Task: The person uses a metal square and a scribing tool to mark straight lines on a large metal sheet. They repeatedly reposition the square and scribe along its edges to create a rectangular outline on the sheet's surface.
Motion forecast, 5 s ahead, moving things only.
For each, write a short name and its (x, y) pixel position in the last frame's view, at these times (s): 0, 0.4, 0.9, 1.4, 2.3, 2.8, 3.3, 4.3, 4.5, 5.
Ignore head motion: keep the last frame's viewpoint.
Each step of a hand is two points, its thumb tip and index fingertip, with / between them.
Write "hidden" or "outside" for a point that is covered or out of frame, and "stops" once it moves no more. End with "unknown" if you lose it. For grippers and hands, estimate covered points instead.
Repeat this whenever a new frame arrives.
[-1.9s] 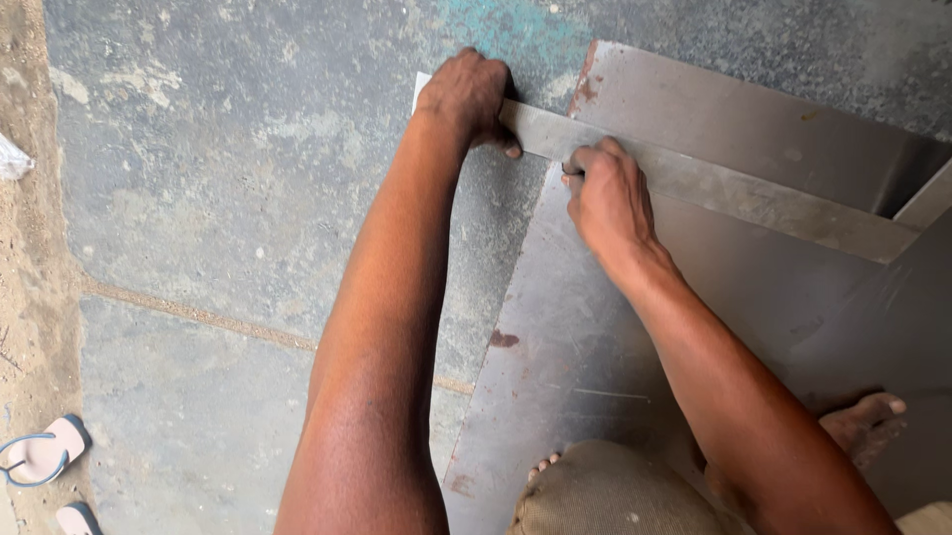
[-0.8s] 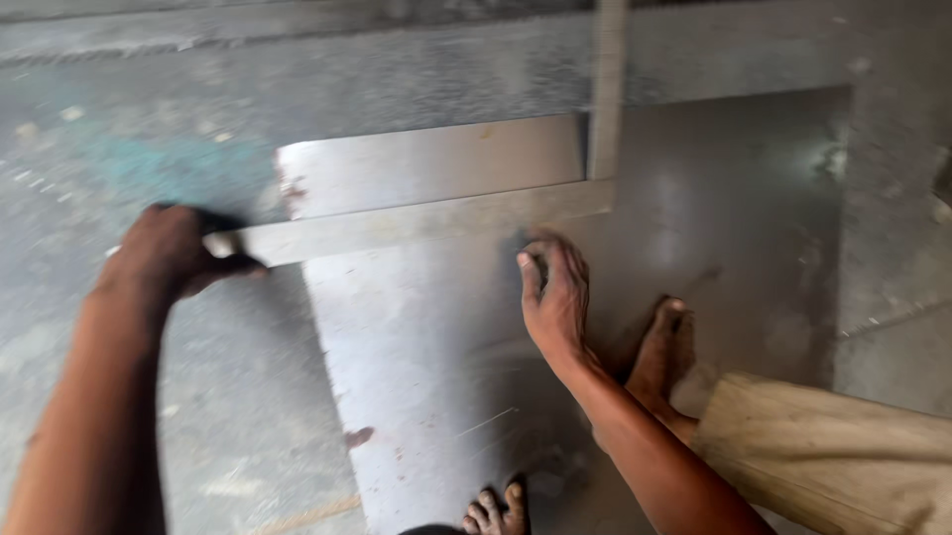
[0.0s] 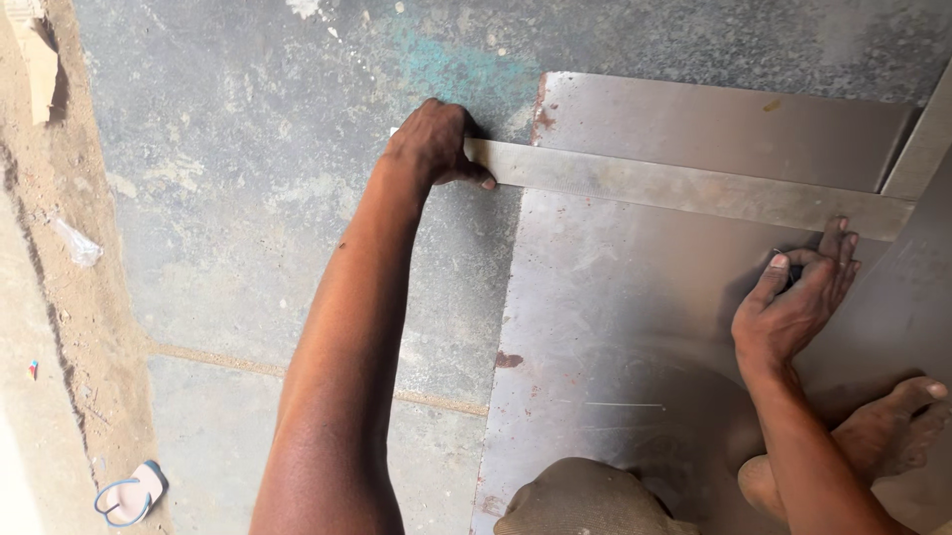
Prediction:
L-shaped metal square: (677, 187) (678, 185) (640, 199) (643, 203) (929, 338) outside outside outside outside outside
small metal scribing tool: (788, 265) (788, 265) (851, 275) outside outside outside outside outside outside outside
left hand: (486, 188)/(489, 143) (490, 188)/(491, 142) (475, 195)/(468, 157) (479, 203)/(462, 167) (784, 310)/(770, 280) (946, 339)/(941, 296) outside outside/(927, 254) outside/(947, 254) outside
right hand: (780, 254)/(790, 257) (781, 251)/(790, 255) (850, 286)/(860, 272) outside outside outside outside outside outside outside

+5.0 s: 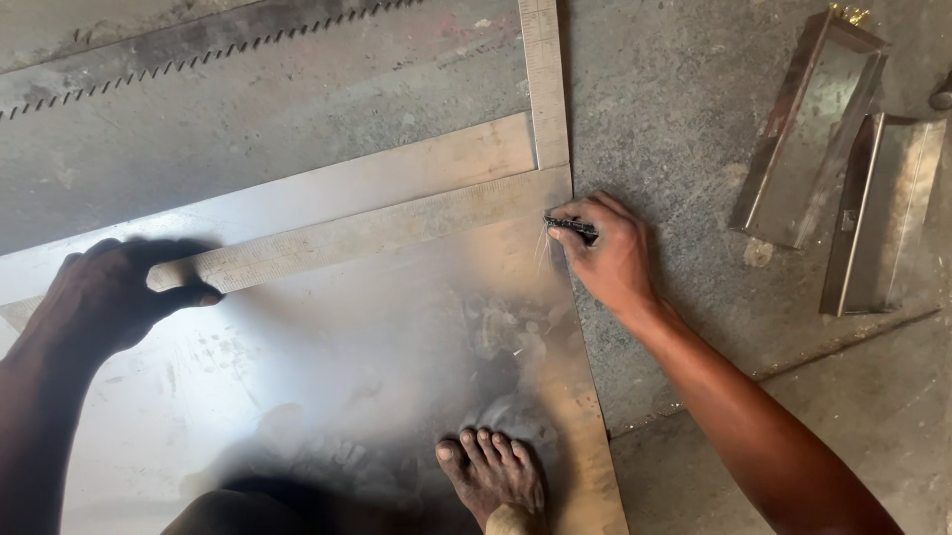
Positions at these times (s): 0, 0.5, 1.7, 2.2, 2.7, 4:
L-shaped metal square: (354, 233) (347, 232) (321, 269) (322, 272) (436, 214) (370, 203)
small metal scribing tool: (571, 226) (571, 223) (541, 259) (531, 260) (390, 286) hidden
left hand: (214, 299)/(206, 251) (209, 297)/(199, 254) (174, 347)/(144, 305) (178, 336)/(154, 303) (170, 319)/(155, 274) (181, 300)/(160, 262)
right hand: (557, 230)/(562, 217) (554, 227)/(560, 215) (534, 264)/(546, 249) (524, 259)/(528, 257) (400, 290)/(396, 286) (347, 340)/(347, 338)

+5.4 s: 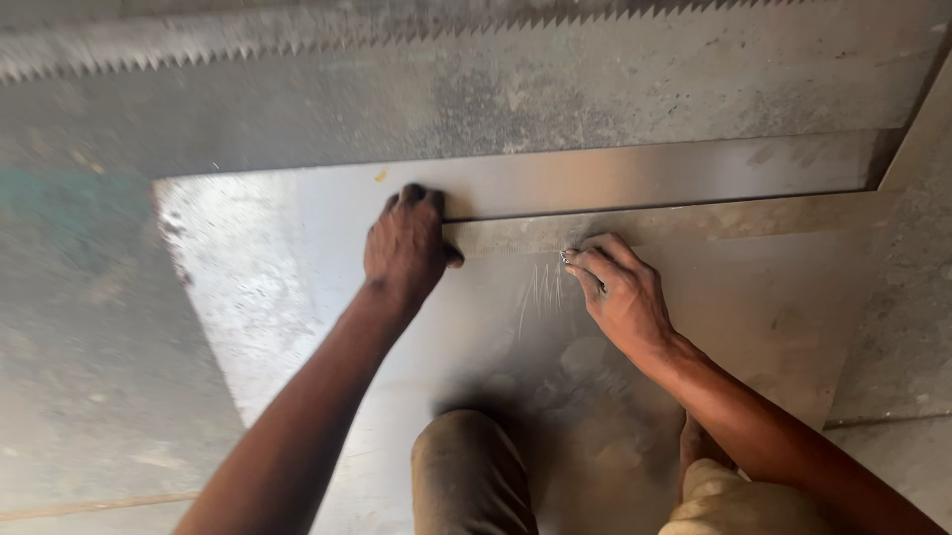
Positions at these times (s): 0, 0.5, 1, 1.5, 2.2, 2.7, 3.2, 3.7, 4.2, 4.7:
L-shaped metal square: (677, 224) (696, 210) (535, 206) (518, 208) (522, 205) (525, 209) (522, 204) stops
small metal scribing tool: (571, 259) (636, 252) (699, 245) (664, 277) (597, 237) (593, 235) (588, 234) (596, 257) (575, 231) (582, 245)
left hand: (449, 262)/(432, 214) (440, 255)/(422, 206) (343, 240)/(331, 196) (340, 242)/(334, 211) (351, 245)/(344, 205) (349, 246)/(343, 211) (346, 244)/(339, 205) (343, 247)/(337, 211) (345, 241)/(338, 207) (343, 246)/(337, 215)
right hand: (568, 265)/(569, 256) (567, 340)/(557, 330) (688, 237)/(694, 233) (662, 278)/(667, 266) (586, 245)/(590, 227) (593, 337)/(592, 330) (589, 242)/(591, 232) (580, 271)/(583, 252) (578, 242)/(580, 232) (571, 262)/(576, 247)

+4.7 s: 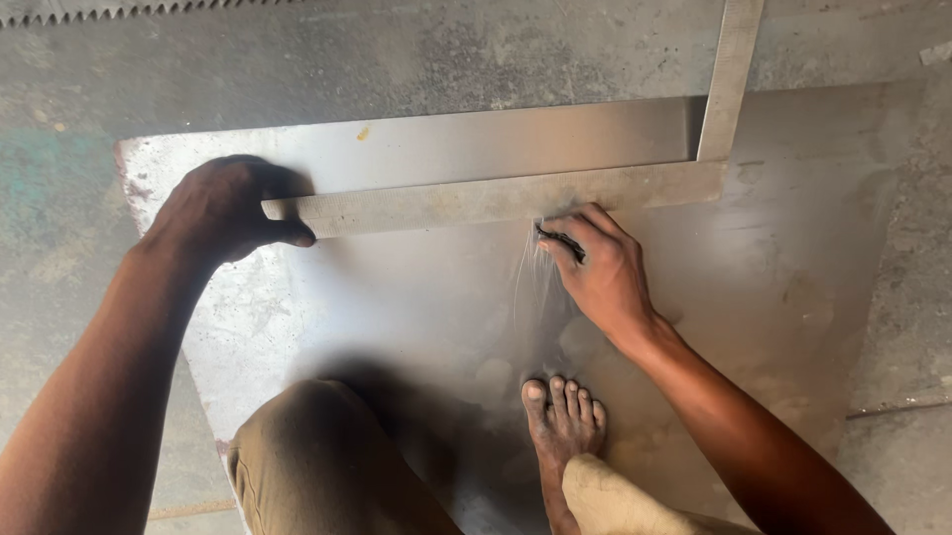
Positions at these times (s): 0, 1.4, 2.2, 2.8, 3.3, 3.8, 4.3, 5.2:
L-shaped metal square: (494, 199) (474, 217) (333, 201) (334, 194) (333, 198) (334, 195) (362, 179) (323, 192)
small metal scribing tool: (558, 238) (510, 175) (495, 243) (502, 252) (505, 258) (507, 253) (342, 254) (214, 237)
left hand: (310, 240)/(305, 209) (269, 250)/(255, 212) (140, 257)/(116, 233) (141, 255)/(116, 233) (140, 255)/(111, 224) (146, 250)/(108, 208) (162, 235)/(152, 191) (160, 234)/(146, 185)
right hand: (547, 256)/(552, 240) (511, 177)/(503, 156) (478, 236)/(529, 187) (486, 232)/(538, 184) (487, 238)/(539, 193) (487, 235)/(540, 191) (337, 245)/(334, 231) (207, 245)/(201, 226)

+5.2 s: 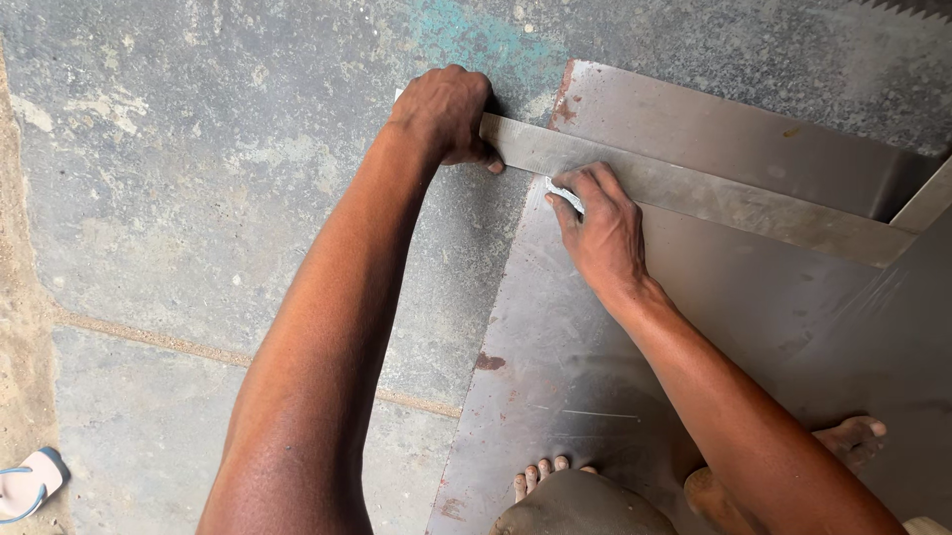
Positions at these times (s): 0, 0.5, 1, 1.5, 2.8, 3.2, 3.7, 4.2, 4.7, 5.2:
L-shaped metal square: (684, 190) (686, 189) (681, 190) (683, 188) (679, 190) (688, 188) (707, 174) (837, 268) outside outside
left hand: (492, 172)/(491, 122) (493, 172)/(488, 120) (495, 170)/(487, 122) (494, 174)/(490, 124) (493, 175)/(491, 127) (497, 176)/(487, 125) (497, 156)/(494, 111) (446, 230)/(449, 198) (842, 306)/(881, 256) outside
right hand: (550, 200)/(558, 181) (551, 198)/(559, 188) (545, 264)/(549, 258) (553, 201)/(560, 184) (552, 203)/(560, 186) (549, 225)/(556, 217) outside outside outside outside

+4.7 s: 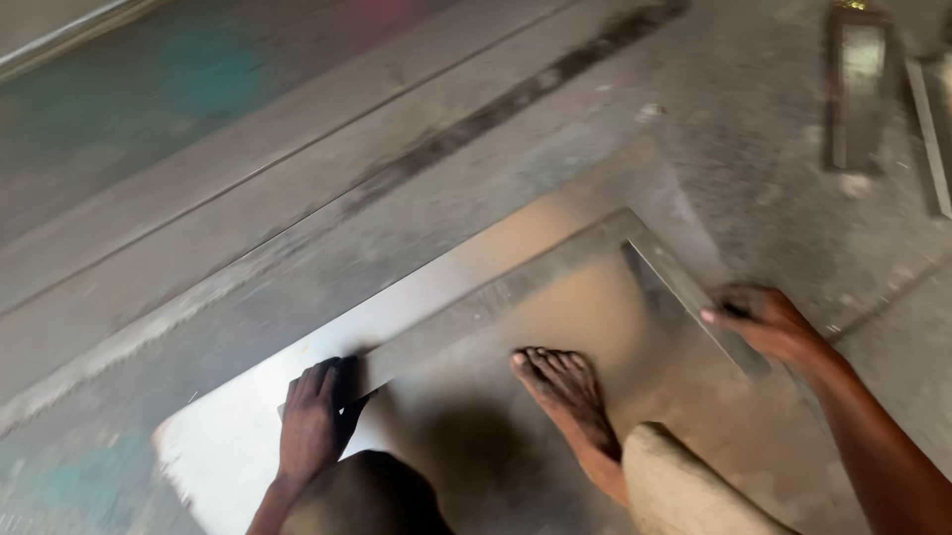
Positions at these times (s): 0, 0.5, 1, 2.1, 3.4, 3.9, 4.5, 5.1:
L-shaped metal square: (491, 300) (540, 278) (565, 291) (515, 248) (453, 292) (516, 269) (486, 279) (490, 277)
left hand: (356, 399)/(339, 364) (508, 280)/(500, 270) (640, 247)/(651, 199) (668, 175)/(677, 167) (617, 201)/(626, 175) (675, 190)/(685, 185) (628, 209)/(642, 178) (637, 206)/(653, 170)
right hand: (698, 315)/(708, 296) (696, 328)/(723, 299) (691, 334)/(710, 317) (690, 321)/(721, 315) (690, 321)/(714, 302) (716, 342)/(733, 338) (707, 326)/(729, 307) (706, 321)/(724, 302)

